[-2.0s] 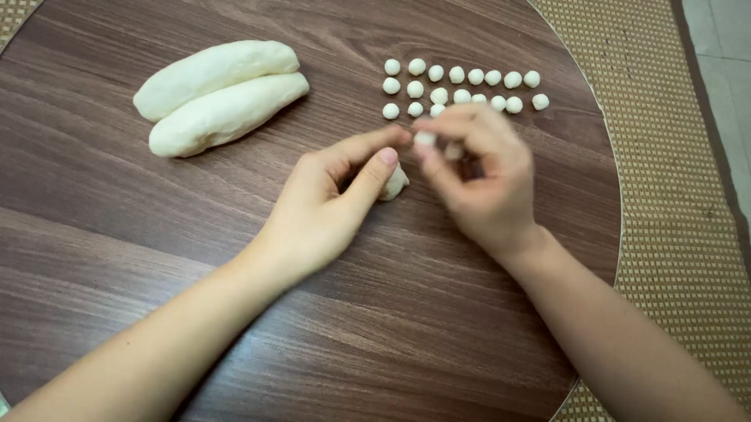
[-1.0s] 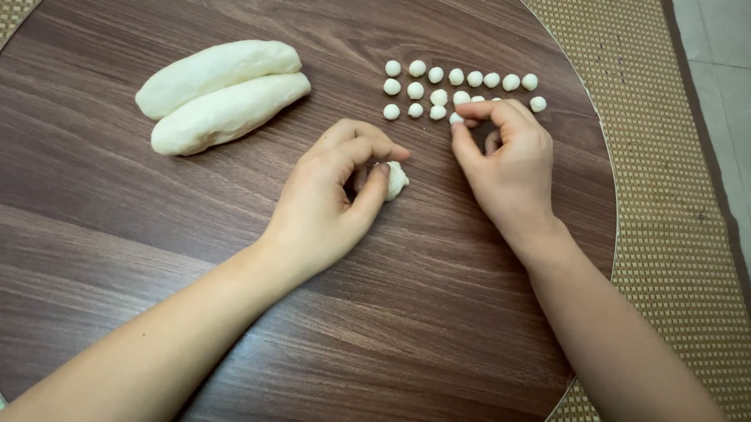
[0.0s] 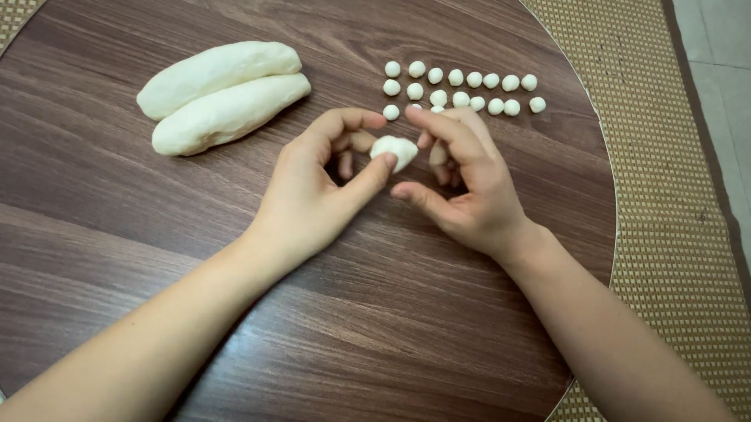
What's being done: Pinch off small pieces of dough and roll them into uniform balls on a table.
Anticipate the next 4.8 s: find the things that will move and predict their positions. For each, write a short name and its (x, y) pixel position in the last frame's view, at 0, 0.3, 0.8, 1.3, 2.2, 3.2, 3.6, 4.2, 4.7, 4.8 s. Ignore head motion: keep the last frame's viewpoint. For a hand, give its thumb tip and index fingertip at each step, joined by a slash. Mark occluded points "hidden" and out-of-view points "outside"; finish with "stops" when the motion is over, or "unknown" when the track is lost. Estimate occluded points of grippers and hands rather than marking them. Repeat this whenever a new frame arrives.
irregular dough lump: (394, 152) (398, 164) (402, 167) (398, 176) (389, 201) (400, 197) stops
small dough ball: hidden hidden hidden hidden (451, 119) (415, 165) (400, 145) (402, 161) (413, 155) (410, 156)
left hand: (391, 164)/(381, 125) (393, 173)/(383, 118) (401, 172)/(412, 129) (405, 178)/(419, 161) (401, 198)/(388, 189) (403, 174)/(405, 142) (394, 155)/(390, 146) (388, 158)/(390, 121) (392, 156)/(407, 154) (402, 165)/(404, 154)
right hand: (394, 195)/(407, 115) (399, 187)/(393, 149) (401, 184)/(400, 159) (418, 153)/(422, 144) (443, 143)/(433, 108) (402, 185)/(406, 173) (406, 162)/(411, 149) (409, 172)/(421, 148) (412, 170)/(421, 159) (410, 168)/(414, 157)

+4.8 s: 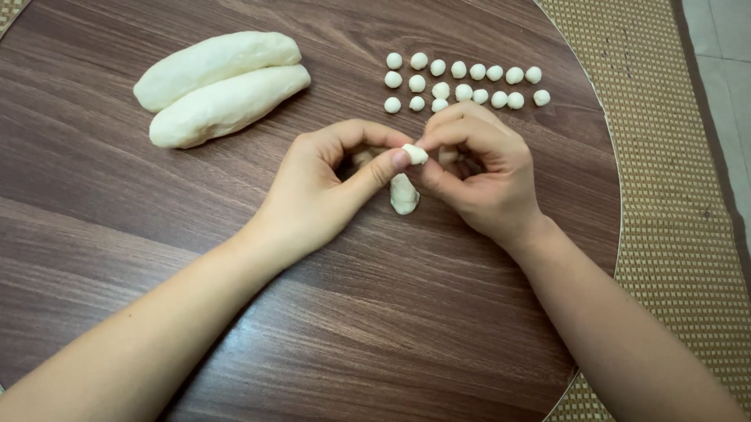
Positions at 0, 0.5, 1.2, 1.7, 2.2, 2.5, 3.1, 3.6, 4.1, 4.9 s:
small dough ball: (414, 154) (404, 146) (413, 142) (403, 148) (409, 151) (405, 143) (381, 125) (400, 146) (400, 144) (409, 146)
left hand: (406, 162)/(408, 151) (392, 148)/(396, 134) (405, 159)/(407, 137) (403, 162)/(404, 135) (401, 161)/(412, 160) (396, 152)/(412, 171) (385, 137)/(407, 131) (397, 158)/(411, 159) (396, 159)/(413, 150) (402, 161)/(411, 150)
right hand: (414, 165)/(418, 155) (416, 155)/(411, 145) (421, 153)/(422, 150) (416, 161)/(409, 153) (414, 162)/(420, 148) (412, 156)/(424, 158) (410, 160)/(395, 144) (410, 164)/(411, 122) (418, 163)/(406, 136) (417, 166)/(420, 144)

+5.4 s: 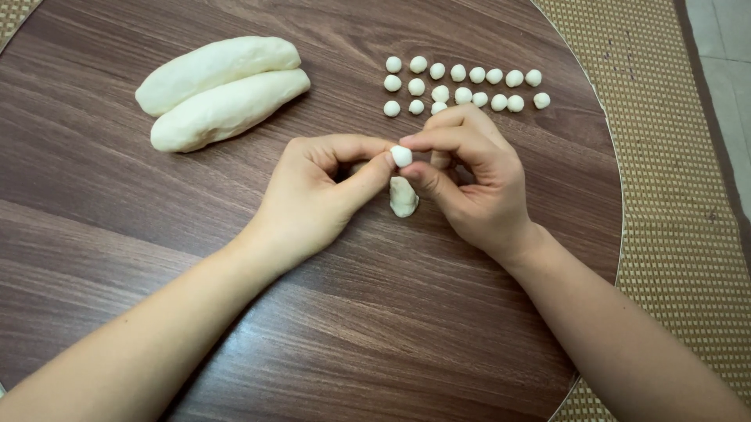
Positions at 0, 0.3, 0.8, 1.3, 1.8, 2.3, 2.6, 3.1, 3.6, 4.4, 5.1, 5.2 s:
irregular dough lump: (402, 197) (402, 197) (402, 197) (402, 197) (402, 197) (402, 197) (402, 197) (402, 197) (403, 201) (404, 158) (399, 154) (403, 147)
small dough ball: (400, 156) (406, 148) (406, 155) (403, 154) (403, 155) (403, 155) (480, 96) (478, 117) stops
left hand: (390, 163)/(407, 155) (393, 154)/(410, 151) (395, 165)/(398, 159) (390, 165)/(392, 130) (385, 155)/(390, 116) (387, 155)/(394, 120) (393, 176)/(410, 137) (406, 224)/(423, 175) (404, 225)/(421, 179) (396, 164)/(397, 111) (394, 155)/(407, 119) (395, 165)/(407, 122)
right hand: (405, 174)/(405, 147) (410, 159)/(404, 138) (405, 173)/(406, 142) (405, 169)/(404, 144) (404, 177)/(408, 128) (401, 170)/(404, 148) (481, 99)/(486, 91) (476, 122)/(481, 112) (481, 121)/(485, 113) (399, 190)/(401, 128) (400, 181)/(405, 143) (412, 164)/(405, 138)

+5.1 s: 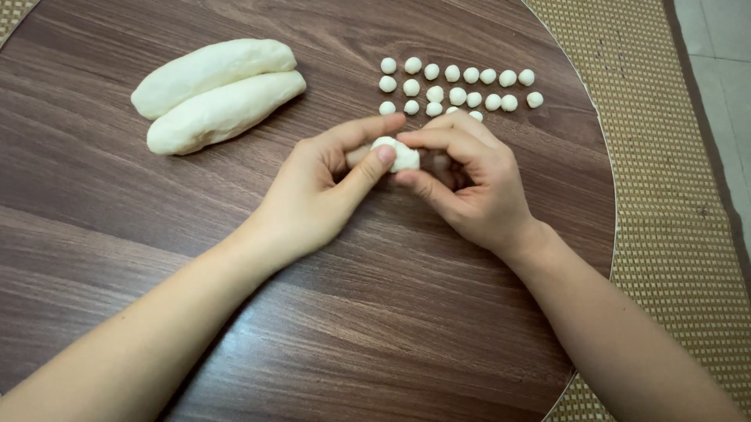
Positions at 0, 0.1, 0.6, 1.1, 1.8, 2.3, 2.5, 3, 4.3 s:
irregular dough lump: (395, 155) (399, 147) (398, 160) (389, 164) (401, 191) (405, 171) (375, 205) hidden (383, 207)
small dough ball: hidden hidden hidden hidden (457, 106) (416, 142) (418, 134) (418, 161) (400, 180)
left hand: (390, 155)/(403, 119) (392, 166)/(402, 123) (397, 165)/(398, 124) (399, 164)/(406, 154) (411, 198)/(414, 190) (414, 207)/(403, 162) (406, 203)/(391, 199) (410, 195)/(398, 160) (398, 163)/(404, 182)
right hand: (397, 182)/(401, 143) (408, 164)/(401, 139) (398, 187)/(391, 139) (406, 157)/(410, 156) (444, 107)/(447, 113) (410, 152)/(439, 150) (411, 148)/(427, 137) (405, 169)/(415, 156) (406, 196)/(401, 166)

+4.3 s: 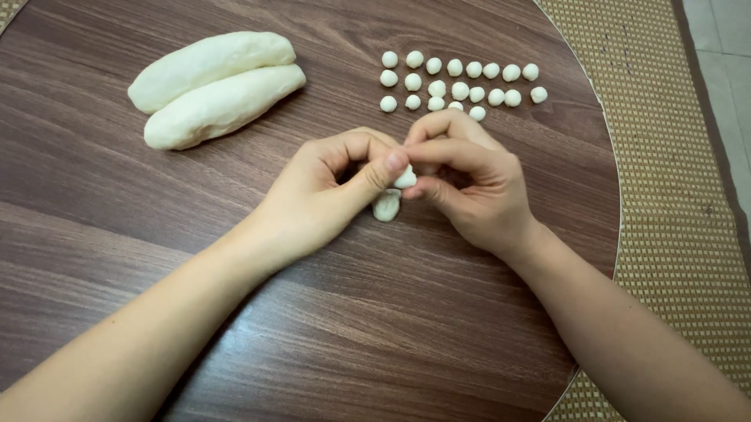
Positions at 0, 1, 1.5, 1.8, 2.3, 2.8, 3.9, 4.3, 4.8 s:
small dough ball: (404, 177) (402, 153) (413, 169) (415, 152) (401, 148) (407, 154) (398, 153) (406, 157) (411, 156)
left hand: (401, 159)/(407, 179) (397, 167)/(397, 150) (393, 163)/(379, 141) (397, 167)/(396, 132) (396, 160)/(397, 130) (396, 162)/(409, 157) (398, 167)/(416, 157) (399, 166)/(411, 163) (400, 160)/(416, 175)
right hand: (409, 194)/(404, 163) (412, 165)/(405, 152) (427, 176)/(399, 149) (427, 156)/(414, 149) (415, 163)/(402, 148) (411, 170)/(421, 160) (405, 175)/(396, 131) (414, 164)/(400, 142) (405, 173)/(404, 142)

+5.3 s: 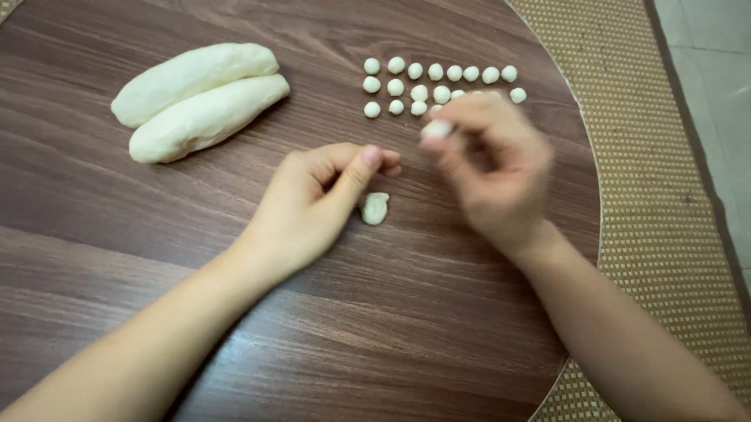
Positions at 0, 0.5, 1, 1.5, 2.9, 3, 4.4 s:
irregular dough lump: (374, 207) (374, 207) (382, 201) (379, 198) (372, 152) (370, 153) (390, 227)
small dough ball: (437, 130) (494, 113) (482, 118) (474, 118) stops
left hand: (378, 158)/(396, 164) (389, 230)/(398, 179) (397, 205)/(399, 168) (385, 211)/(374, 190) (380, 157)/(384, 151) (379, 159)/(381, 149) (364, 134)/(374, 117)
right hand: (436, 133)/(434, 131) (493, 128)/(491, 106) (484, 127)/(484, 112) (509, 104)/(515, 118) (386, 140)/(389, 137) (387, 138)/(391, 135) (387, 148)/(387, 114)

